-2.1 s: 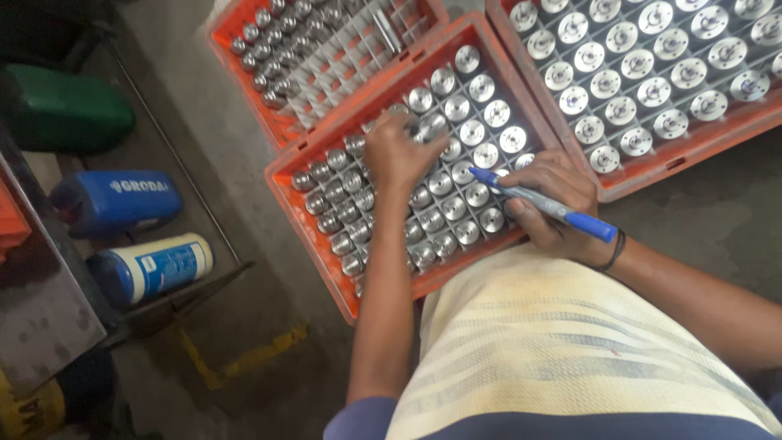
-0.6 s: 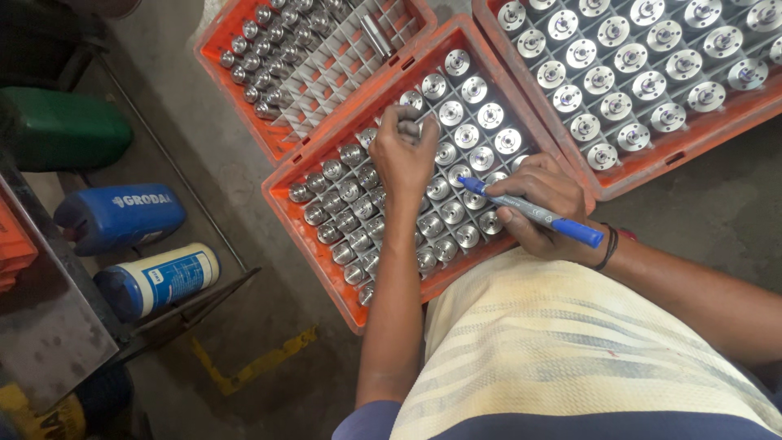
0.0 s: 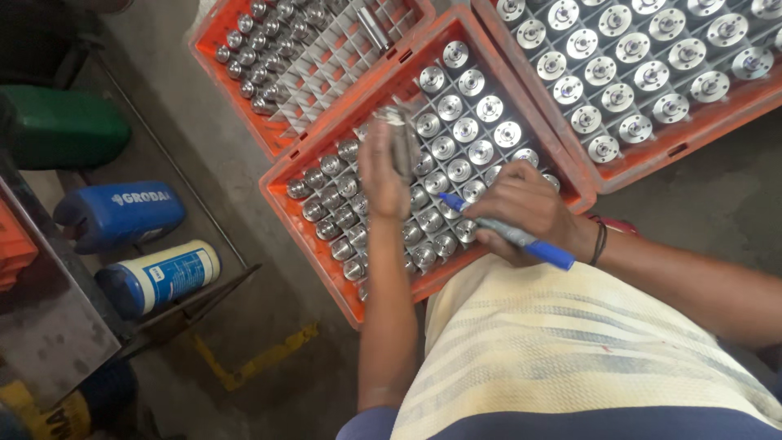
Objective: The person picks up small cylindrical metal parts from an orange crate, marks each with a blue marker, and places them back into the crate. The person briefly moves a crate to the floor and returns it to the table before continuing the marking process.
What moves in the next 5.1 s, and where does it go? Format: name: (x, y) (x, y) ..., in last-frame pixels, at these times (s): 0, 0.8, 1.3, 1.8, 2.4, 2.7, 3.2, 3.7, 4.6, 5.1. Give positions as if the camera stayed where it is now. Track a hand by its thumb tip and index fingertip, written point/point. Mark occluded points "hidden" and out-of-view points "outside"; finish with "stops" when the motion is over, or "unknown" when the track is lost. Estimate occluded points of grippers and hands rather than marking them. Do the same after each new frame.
blue marker: (506, 231) (518, 212) (524, 199) (504, 204) (503, 223) (515, 206) (515, 205) (515, 202) (500, 215) (507, 204)
metal cylinder: (398, 141) (425, 147) (422, 103) stops
metal cylinder: hidden (388, 118) (390, 119) (421, 164) (418, 163) (380, 123) (393, 117) stops
metal cylinder: hidden (370, 135) (370, 135) (370, 135) (370, 135) (372, 137) (376, 140) (342, 146) (401, 169) (372, 133)
left hand: (383, 127)/(396, 112) (428, 127)/(422, 121) (405, 126)/(374, 118) (396, 146)/(420, 134) (408, 143)/(416, 134) (399, 145)/(358, 118) (392, 135)/(377, 132) (342, 148)/(330, 131) (390, 151)/(397, 145) (406, 161)/(374, 153)
right hand: (484, 218)/(475, 204) (488, 211)/(480, 198) (495, 199)/(488, 182) (468, 216)/(462, 201) (477, 219)/(467, 205) (484, 208)/(477, 188) (485, 207)/(478, 188) (482, 208)/(474, 191) (470, 217)/(462, 204) (479, 203)/(472, 189)

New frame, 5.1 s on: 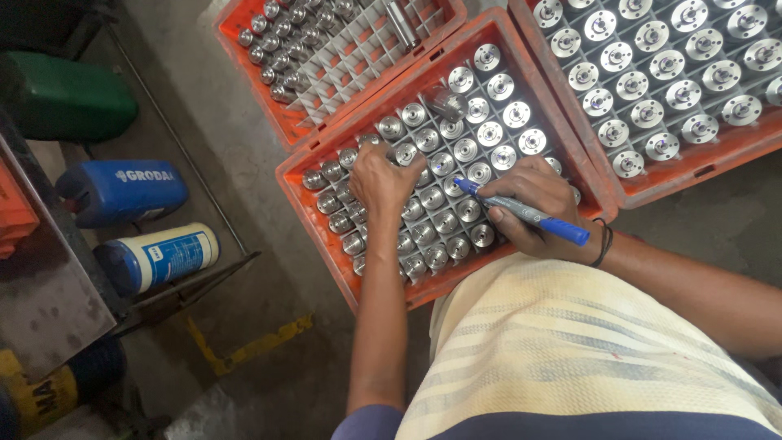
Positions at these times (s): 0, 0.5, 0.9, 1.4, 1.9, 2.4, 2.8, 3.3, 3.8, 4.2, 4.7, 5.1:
blue marker: (522, 211) (500, 222) (506, 232) (520, 214) (530, 210) (505, 237) (506, 233) (526, 209) (507, 227) (509, 240) (528, 217) (531, 215)
metal cylinder: (404, 154) (423, 176) (428, 180) (395, 153) (400, 152) stops
metal cylinder: (426, 139) (426, 139) (426, 139) (426, 139) (412, 144) (433, 169) (433, 171) (427, 138) stops
metal cylinder: hidden hidden hidden hidden hidden hidden hidden hidden hidden hidden (419, 177) (402, 183)
left hand: (419, 160)/(388, 150) (395, 156)/(422, 146) (428, 164)/(424, 151) (406, 158)/(385, 134) (422, 147)/(398, 133) (413, 150)/(433, 140) (424, 148)/(430, 140) (447, 164)/(424, 158) (408, 149)/(437, 145) (440, 160)/(433, 150) (447, 189)/(420, 160) (413, 181)/(394, 174)
right hand: (493, 208)/(487, 194) (472, 231)/(461, 217) (476, 233)/(467, 220) (492, 214)/(484, 197) (497, 210)/(491, 194) (482, 226)/(472, 214) (482, 224)/(477, 209) (494, 207)/(492, 189) (479, 231)/(471, 217) (484, 230)/(476, 217) (497, 217)/(491, 198) (496, 219)/(491, 201)

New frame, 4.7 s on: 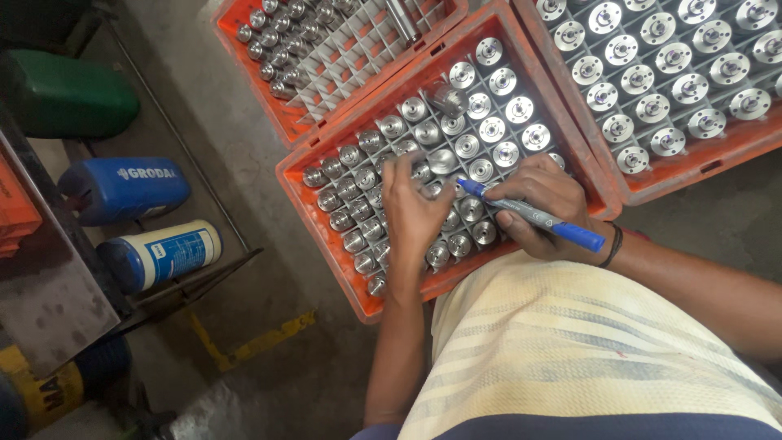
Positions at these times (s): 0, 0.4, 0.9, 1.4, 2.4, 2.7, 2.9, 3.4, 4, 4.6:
blue marker: (530, 214) (534, 211) (509, 235) (518, 222) (493, 242) (496, 247) (491, 248) (505, 220) (484, 246) (493, 231)
metal cylinder: (420, 174) (404, 179) (427, 185) (410, 178) (427, 149) stops
metal cylinder: hidden hidden hidden hidden (419, 198) (414, 198) (415, 199) (401, 186) stops
metal cylinder: hidden hidden (388, 162) (388, 162) (388, 162) (388, 162) (388, 162) (388, 162) (404, 186) (417, 188)
left hand: (449, 185)/(422, 156) (415, 178)/(395, 170) (408, 168)/(423, 156) (424, 175)/(417, 163) (391, 175)/(424, 164) (416, 177)/(408, 163) (407, 178)/(413, 168) (408, 183)/(384, 170) (374, 170)/(401, 155) (409, 170)/(410, 152)
right hand: (499, 214)/(493, 194) (498, 215)/(493, 198) (477, 236)/(468, 225) (486, 226)/(480, 213) (463, 245)/(454, 232) (469, 241)/(462, 229) (468, 242)/(459, 231) (476, 223)/(469, 208) (464, 239)/(453, 228) (470, 230)/(459, 219)

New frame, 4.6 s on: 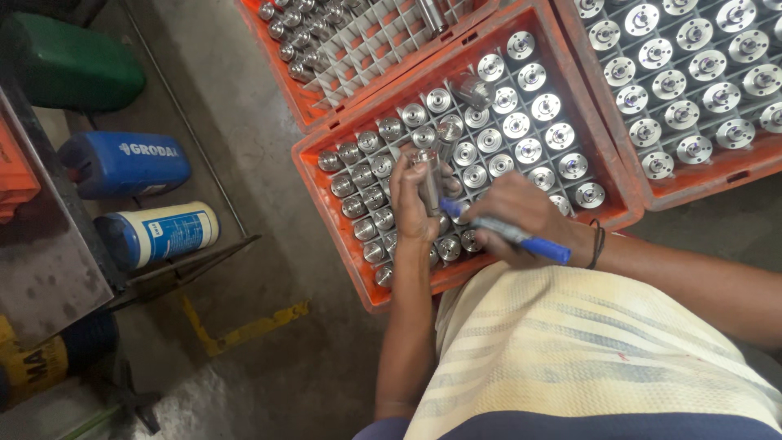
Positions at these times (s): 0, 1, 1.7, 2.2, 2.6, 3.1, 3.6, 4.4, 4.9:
blue marker: (505, 230) (495, 240) (501, 231) (513, 212) (516, 211) (489, 229) (491, 236) (516, 209) (500, 227)
metal cylinder: (429, 182) hidden hidden (405, 153) stops
metal cylinder: (390, 128) (383, 159) (426, 176) (392, 128) stops
metal cylinder: (369, 142) (369, 142) (369, 142) (369, 142) (364, 143) (422, 180) (417, 183) (371, 140) (371, 140)
metal cylinder: hidden hidden (382, 166) (382, 166) (382, 166) (382, 166) (370, 169) (349, 176) (420, 187)
left hand: (422, 164)/(423, 146) (363, 150)/(379, 134) (414, 162)/(422, 151) (392, 151)/(353, 136) (378, 149)/(353, 137) (396, 160)/(423, 153) (404, 165)/(410, 155) (352, 172)/(343, 152) (399, 167)/(418, 157)
right hand: (482, 227)/(472, 215) (474, 229)/(466, 216) (477, 225)/(469, 212) (485, 215)/(478, 198) (490, 212)/(483, 196) (464, 230)/(458, 218) (466, 228)/(463, 218) (482, 216)/(476, 201) (471, 232)/(462, 222)

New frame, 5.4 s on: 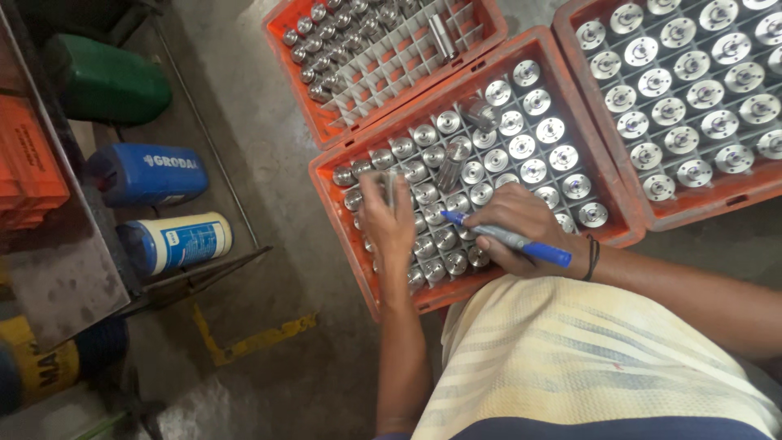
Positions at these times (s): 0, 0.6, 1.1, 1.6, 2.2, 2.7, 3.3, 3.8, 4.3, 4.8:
blue marker: (506, 237) (515, 232) (497, 250) (498, 244) (511, 237) (493, 266) (497, 247) (505, 240) (490, 257) (488, 265)
metal cylinder: hidden (385, 209) (421, 210) (394, 204) (407, 202) stops
metal cylinder: (385, 212) (385, 212) (385, 212) (378, 215) (370, 219) (416, 222) (383, 219) (387, 211) stops
metal cylinder: (366, 220) (366, 220) (366, 220) (366, 220) (366, 220) (366, 220) (363, 223) (361, 226) (422, 222) (412, 228)
left hand: (404, 182)/(397, 173) (395, 209)/(377, 193) (403, 193)/(422, 182) (409, 197)/(403, 190) (382, 220)/(364, 209) (395, 207)/(414, 198) (401, 221)/(376, 206) (373, 231)/(348, 220) (390, 211)/(419, 197) (395, 212)/(406, 199)
right hand: (476, 244)/(469, 230) (485, 239)/(477, 221) (467, 257)/(458, 247) (469, 249)/(462, 237) (480, 242)/(472, 228) (462, 267)/(455, 258) (473, 250)/(463, 238) (479, 241)/(471, 227) (461, 265)/(457, 256) (462, 264)/(457, 255)

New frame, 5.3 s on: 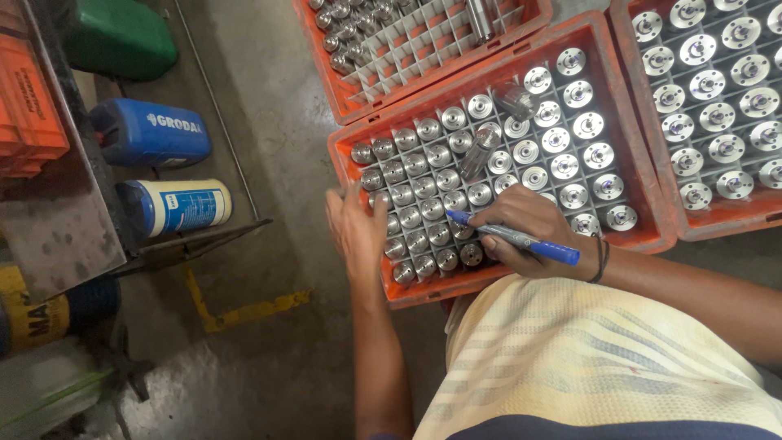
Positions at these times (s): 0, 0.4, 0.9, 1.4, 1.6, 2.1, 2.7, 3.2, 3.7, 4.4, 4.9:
blue marker: (512, 236) (523, 227) (502, 257) (503, 249) (507, 243) (510, 238) (498, 257) (504, 235) (519, 225) (502, 248) (506, 233)
metal cylinder: (371, 178) (338, 187) (426, 205) (402, 201) (367, 180) stops
metal cylinder: (392, 171) (392, 171) (392, 171) (392, 171) (392, 171) (358, 183) (431, 205) (380, 174) (390, 172) stops
metal cylinder: (382, 147) (382, 147) (382, 147) (382, 147) (382, 147) (382, 147) (382, 147) (382, 147) (350, 159) (426, 201) (377, 144)
left hand: (385, 200)/(364, 184) (349, 193)/(336, 171) (404, 188)/(426, 181) (392, 182)/(395, 176) (377, 190)/(354, 168) (363, 187)/(359, 166) (428, 186)/(422, 172) (389, 180)/(372, 164) (348, 165)/(335, 147) (425, 184)/(421, 171) (382, 167)/(360, 147)
right hand: (486, 238)/(477, 222) (492, 231)/(483, 220) (473, 252)/(469, 246) (476, 250)/(468, 238) (481, 242)/(474, 227) (479, 240)/(473, 227) (475, 247)/(469, 239) (477, 236)/(469, 221) (485, 232)/(478, 216) (473, 247)/(468, 237) (481, 235)/(474, 220)

